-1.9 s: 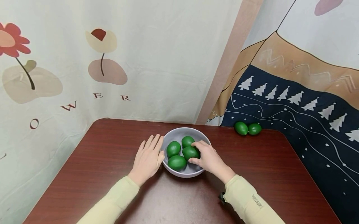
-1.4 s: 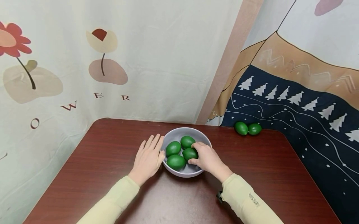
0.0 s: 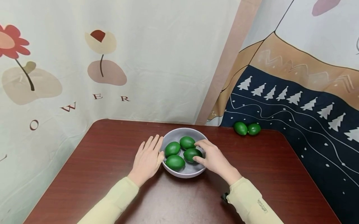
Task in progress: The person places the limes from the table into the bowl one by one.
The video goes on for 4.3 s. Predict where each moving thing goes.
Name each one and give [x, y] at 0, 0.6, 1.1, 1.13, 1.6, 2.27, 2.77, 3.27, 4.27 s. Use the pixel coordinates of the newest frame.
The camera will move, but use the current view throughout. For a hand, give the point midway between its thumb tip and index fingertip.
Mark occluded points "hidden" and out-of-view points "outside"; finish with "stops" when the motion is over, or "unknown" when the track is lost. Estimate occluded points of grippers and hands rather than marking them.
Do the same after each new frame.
right hand: [189, 152] [199, 144] [211, 139] [212, 139] [221, 135] [231, 134] [236, 131] [239, 129] [238, 126]

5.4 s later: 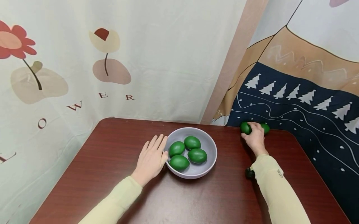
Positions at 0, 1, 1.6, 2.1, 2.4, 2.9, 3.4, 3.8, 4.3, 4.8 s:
green lime: [247, 128] [246, 130] [244, 130] [243, 130] [241, 129] [238, 129] [235, 130] [232, 132] [228, 134] [223, 137]
right hand: [242, 128] [242, 129] [241, 129] [239, 129] [238, 129] [235, 129] [232, 130] [230, 132] [224, 134] [221, 137]

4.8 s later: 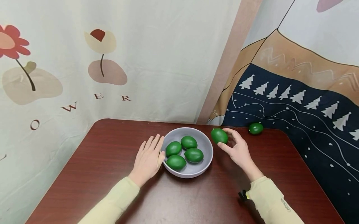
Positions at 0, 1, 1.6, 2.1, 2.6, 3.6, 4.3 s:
green lime: [219, 136] [214, 142] [209, 147] [206, 149] [202, 153] [197, 159] [194, 162]
right hand: [217, 137] [210, 142] [206, 147] [203, 150] [199, 153] [192, 158] [190, 161]

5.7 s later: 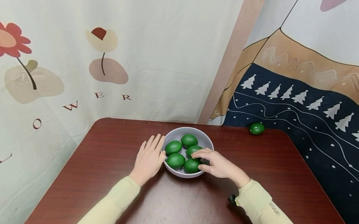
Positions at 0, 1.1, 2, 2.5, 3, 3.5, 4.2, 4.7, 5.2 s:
right hand: [191, 163] [200, 154] [219, 143] [228, 141] [235, 138] [241, 135] [248, 131] [251, 130] [254, 128]

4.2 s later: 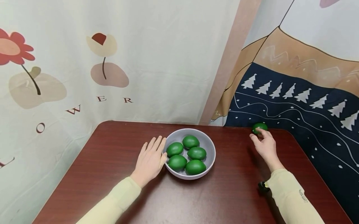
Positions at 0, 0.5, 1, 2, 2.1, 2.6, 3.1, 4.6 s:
right hand: [250, 132] [253, 130] [256, 128] [259, 126] [258, 126] [255, 126] [256, 128] [252, 125]

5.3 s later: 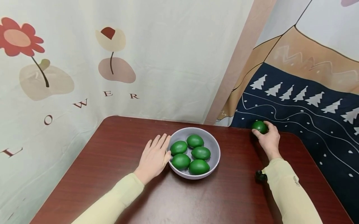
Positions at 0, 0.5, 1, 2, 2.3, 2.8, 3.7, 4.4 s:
green lime: [260, 128] [258, 127] [254, 128] [246, 130] [244, 131] [239, 133] [234, 135] [228, 138]
right hand: [255, 126] [254, 126] [251, 126] [242, 130] [240, 131] [235, 132] [230, 134] [225, 137]

